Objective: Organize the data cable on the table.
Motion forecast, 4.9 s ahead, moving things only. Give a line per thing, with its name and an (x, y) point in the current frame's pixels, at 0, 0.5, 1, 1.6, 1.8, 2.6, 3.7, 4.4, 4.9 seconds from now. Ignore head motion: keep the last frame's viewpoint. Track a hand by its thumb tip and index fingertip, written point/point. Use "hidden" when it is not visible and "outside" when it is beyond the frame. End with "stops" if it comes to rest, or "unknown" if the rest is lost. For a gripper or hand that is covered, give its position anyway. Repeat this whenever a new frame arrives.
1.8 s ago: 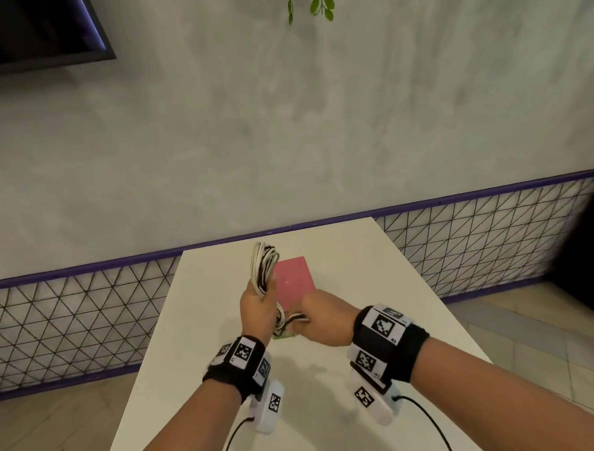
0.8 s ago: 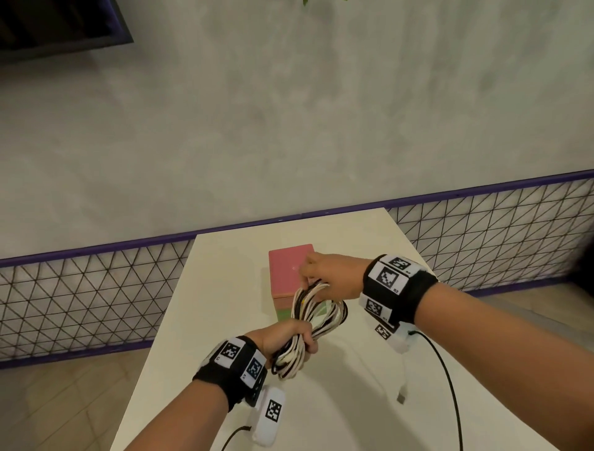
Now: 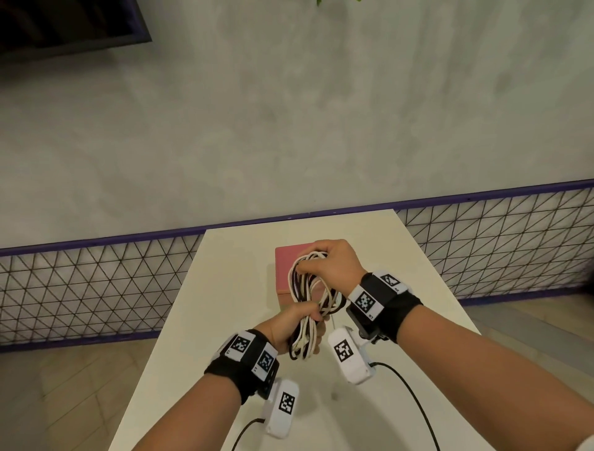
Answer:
bundle of black and white data cables: (308, 303) (313, 303) (294, 282) (282, 271) (290, 275) (315, 298) (325, 294) (326, 299) (331, 305)
left hand: (322, 323)/(322, 329) (338, 313)/(337, 317) (317, 277)/(321, 286) (292, 262)/(295, 263) (308, 272)/(312, 288) (326, 279)/(350, 294) (318, 261)/(291, 248) (285, 250)/(318, 256) (321, 261)/(339, 271)
right hand: (299, 267)/(299, 261) (298, 260)/(296, 256) (321, 288)/(304, 297) (305, 317)/(312, 329) (302, 289)/(305, 290) (294, 302)/(315, 297) (326, 319)/(317, 299) (329, 328)/(331, 320) (314, 322)/(308, 303)

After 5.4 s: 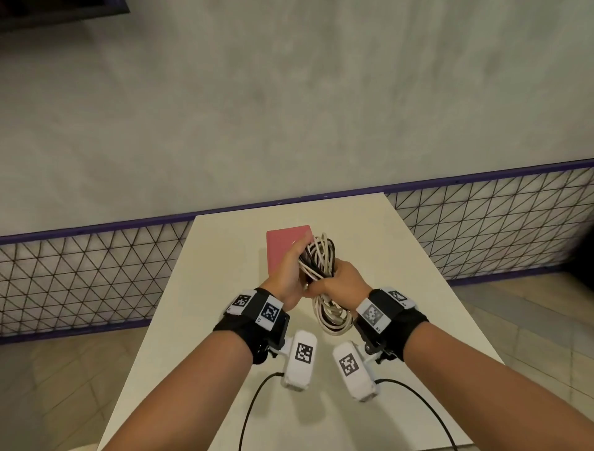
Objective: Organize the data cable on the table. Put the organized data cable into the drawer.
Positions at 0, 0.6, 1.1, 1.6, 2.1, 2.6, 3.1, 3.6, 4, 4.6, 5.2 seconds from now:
bundle of black and white data cables: (324, 282) (323, 289) (315, 281) (311, 274) (309, 283) (322, 251) (323, 256) (322, 258) (319, 256) (310, 314) (307, 322)
green plastic drawer with yellow handle: (297, 292) (297, 292) (297, 292) (297, 292) (297, 292) (297, 292) (298, 292) (301, 310) stops
left hand: (311, 232)/(334, 246) (303, 239)/(326, 255) (316, 239)/(312, 226) (314, 213)/(318, 227) (275, 214)/(292, 223) (296, 296)/(300, 299) (299, 300)/(302, 302) (306, 335)/(308, 343) (293, 329)/(295, 346) (288, 259)/(287, 247) (291, 262)/(295, 258)
right hand: (308, 294)/(306, 277) (292, 295)/(298, 287) (296, 289)/(301, 283) (291, 276)/(298, 269) (294, 288)/(300, 285) (320, 257)/(322, 255) (314, 263)/(320, 263) (316, 263)/(321, 262) (319, 263)/(321, 262) (303, 331)/(310, 327) (292, 338)/(301, 335)

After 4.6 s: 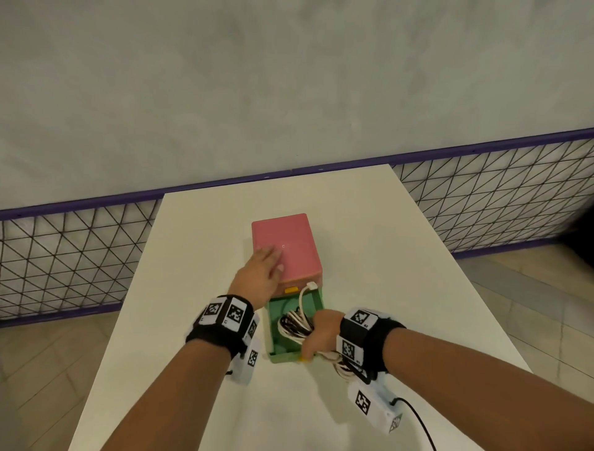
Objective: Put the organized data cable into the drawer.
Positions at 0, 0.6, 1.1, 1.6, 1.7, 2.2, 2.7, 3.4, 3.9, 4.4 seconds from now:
bundle of black and white data cables: (311, 337) (308, 352) (301, 339) (297, 328) (299, 328) (311, 331) (309, 335) (290, 307) (295, 316) (293, 319)
left hand: (280, 263)/(278, 244) (285, 271)/(289, 262) (276, 313)/(279, 305) (283, 343)/(284, 343) (281, 340)/(286, 331) (302, 320)/(306, 304) (296, 318)/(306, 304) (279, 283)/(290, 258) stops
right hand: (303, 361)/(311, 352) (289, 375)/(301, 372) (284, 353)/(285, 356) (289, 341)/(296, 344) (285, 341)/(296, 343) (306, 332)/(311, 333) (299, 353)/(307, 345) (300, 314)/(303, 314) (300, 351)/(295, 315) (298, 352)/(298, 338)

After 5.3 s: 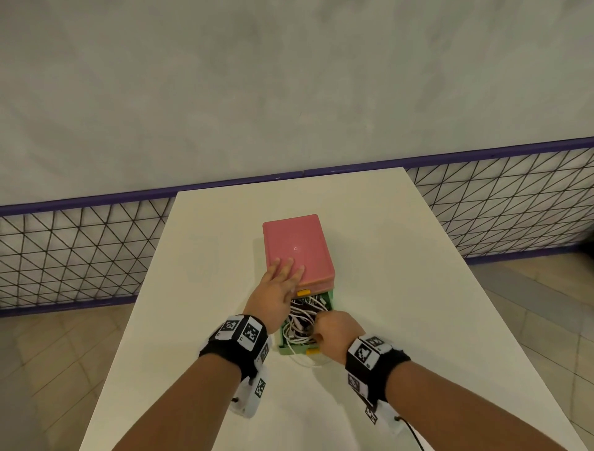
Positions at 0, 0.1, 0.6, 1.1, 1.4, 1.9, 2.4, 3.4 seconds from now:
bundle of black and white data cables: (303, 321) (303, 322) (307, 322) (305, 320) (304, 321) (307, 322) (309, 318) (311, 302)
green plastic drawer with yellow handle: (307, 325) (307, 325) (307, 325) (307, 325) (307, 325) (307, 325) (310, 323) (312, 309)
right hand: (319, 332)/(320, 332) (311, 330)/(314, 327) (347, 350)/(351, 369) (332, 315)/(327, 310) (324, 322)/(320, 320) (339, 319)/(330, 309) (322, 379)/(313, 349) (315, 311)/(333, 270)

